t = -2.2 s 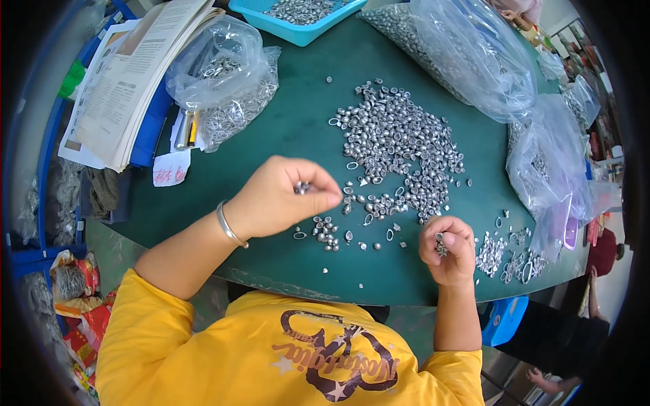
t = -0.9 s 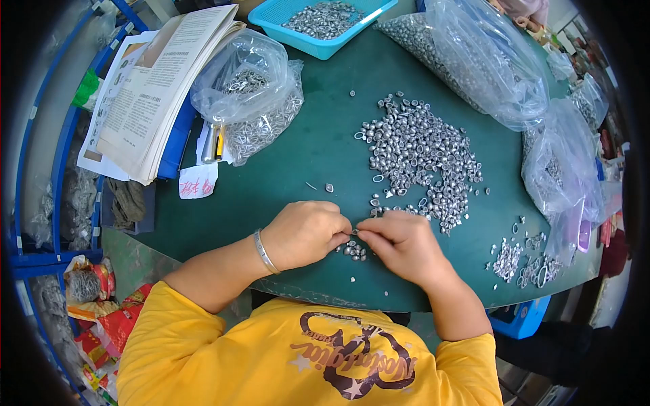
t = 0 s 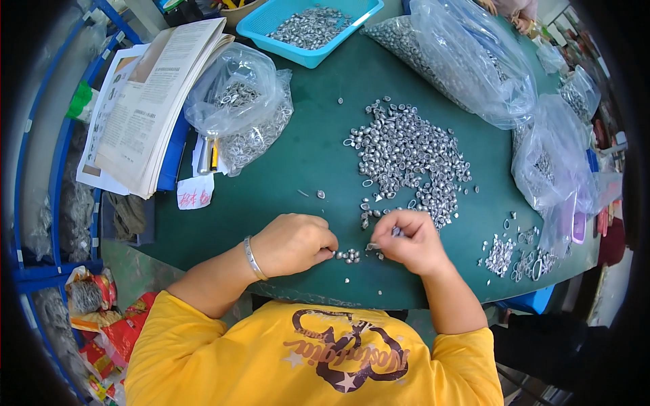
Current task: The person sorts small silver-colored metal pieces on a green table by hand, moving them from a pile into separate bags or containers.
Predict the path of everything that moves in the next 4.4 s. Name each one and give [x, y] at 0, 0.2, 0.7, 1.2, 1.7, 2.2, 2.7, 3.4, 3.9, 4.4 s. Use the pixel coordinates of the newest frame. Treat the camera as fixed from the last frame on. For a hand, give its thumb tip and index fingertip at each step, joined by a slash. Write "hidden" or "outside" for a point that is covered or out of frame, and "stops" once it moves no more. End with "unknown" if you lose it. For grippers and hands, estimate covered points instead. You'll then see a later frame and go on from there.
handful of small silver metal pieces: [397, 231] [399, 235] [403, 243] [407, 251] [409, 249] [411, 247] [397, 219] [372, 175] [391, 173] [569, 174]
handful of small silver metal pieces: hidden [317, 228] [316, 221] [314, 213] [305, 215] [296, 216] [285, 218] hidden hidden hidden
left hand: [330, 254]/[332, 247] [339, 249]/[336, 244] [341, 247]/[343, 242] [342, 222]/[341, 224] [296, 42]/[305, 46] [348, 263]/[352, 258] [297, 191]/[310, 201] [353, 148]/[353, 100] [386, 180]/[419, 144] [334, 152]/[336, 125]
right hand: [376, 242]/[371, 241] [362, 250]/[358, 244] [387, 245]/[384, 244] [381, 250]/[378, 252] [379, 250]/[377, 246] [390, 258]/[389, 259] [349, 286]/[352, 278] [380, 158]/[360, 141] [393, 155]/[375, 153] [586, 167]/[580, 166]

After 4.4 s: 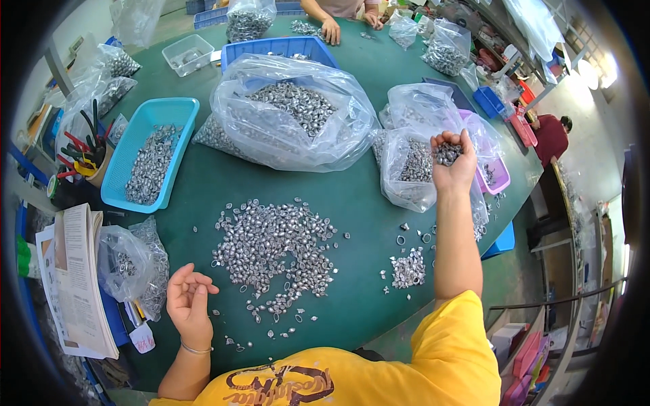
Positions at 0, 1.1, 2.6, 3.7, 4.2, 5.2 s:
left hand: [201, 285]/[192, 265] [253, 321]/[252, 314] [255, 331]/[260, 322] [256, 340]/[253, 336] [230, 339]/[233, 333] [205, 325]/[209, 321]
right hand: [465, 132]/[456, 138] [311, 308]/[302, 303] [286, 320]/[276, 313] [280, 328]/[273, 325] [281, 308]/[270, 326] [290, 303]/[291, 312]

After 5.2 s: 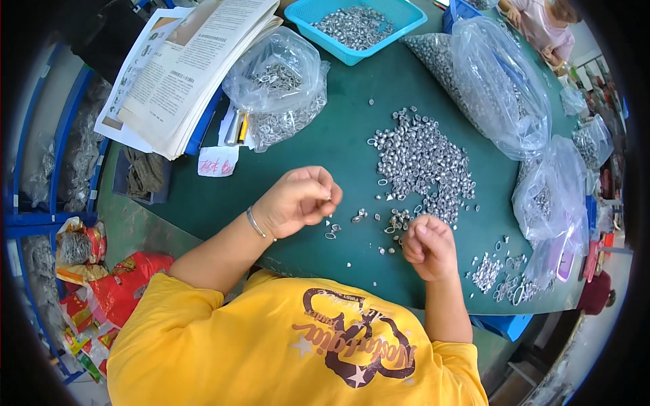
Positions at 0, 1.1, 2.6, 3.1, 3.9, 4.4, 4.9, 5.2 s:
pile of small silver metal pieces: [424, 162] [424, 162] [424, 162] [424, 162] [427, 165] [438, 159] stops
left hand: [327, 188]/[332, 188] [378, 214]/[372, 213] [411, 233]/[414, 227] [408, 231]/[415, 226] [379, 100]/[382, 92] [379, 185]/[380, 180] [407, 161]/[405, 157] [394, 177]/[397, 172]
right hand: [421, 225]/[414, 234] [411, 237]/[410, 230] [416, 236]/[416, 229] [415, 235]/[413, 229] [443, 221]/[451, 210] [411, 204]/[411, 196] [417, 192]/[419, 188] [416, 199]/[416, 194]

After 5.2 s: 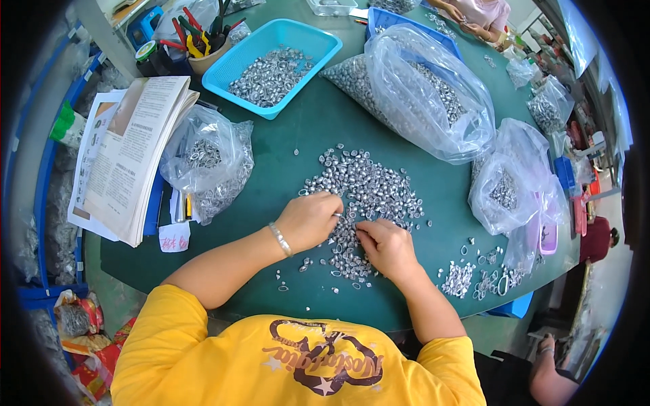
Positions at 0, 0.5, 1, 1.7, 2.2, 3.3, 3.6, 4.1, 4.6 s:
left hand: [336, 217]/[337, 212] [330, 247]/[333, 237] [334, 254]/[333, 248] [312, 251]/[315, 246] [344, 246]/[349, 242] [319, 239]/[326, 243] [325, 251]/[329, 250] [307, 243]/[316, 240] [300, 227]/[305, 223]
right hand: [362, 233]/[361, 228] [351, 243]/[354, 237] [357, 253]/[359, 248] [361, 259]/[359, 255] [370, 246]/[368, 242] [356, 236]/[355, 231] [362, 254]/[356, 250] [404, 240]/[400, 240] [355, 216]/[360, 218]

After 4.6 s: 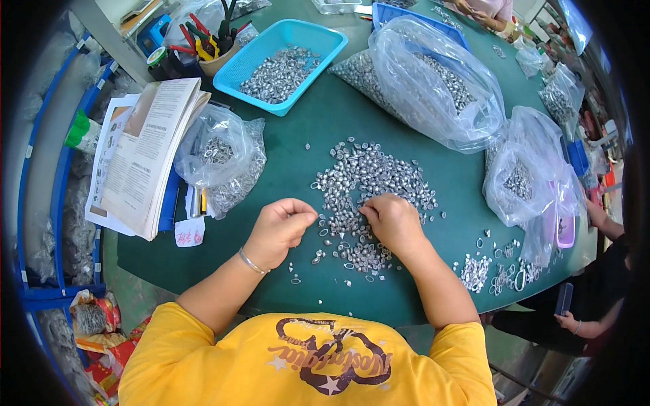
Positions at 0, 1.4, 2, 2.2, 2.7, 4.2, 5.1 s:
left hand: [311, 218]/[316, 215] [336, 211]/[342, 206] [335, 217]/[341, 216] [334, 221]/[336, 222] [326, 241]/[325, 233] [320, 234]/[319, 232] [363, 254]/[361, 249]
right hand: [366, 208]/[372, 209] [388, 204]/[386, 203] [381, 225]/[379, 219] [393, 229]/[387, 229] [361, 227]/[365, 223] [429, 229]/[421, 231] [402, 260]/[395, 261]

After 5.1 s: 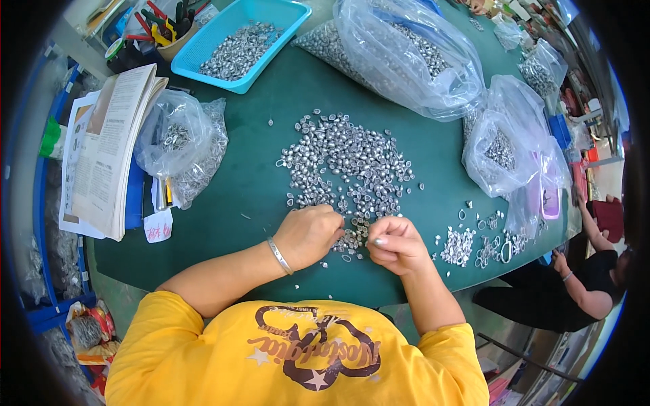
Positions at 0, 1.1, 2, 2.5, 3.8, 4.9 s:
left hand: [339, 233]/[337, 228] [328, 232]/[334, 232] [322, 228]/[330, 230] [351, 233]/[353, 232] [311, 208]/[314, 203] [325, 221]/[325, 182]
right hand: [380, 238]/[373, 240] [373, 227]/[373, 220] unknown

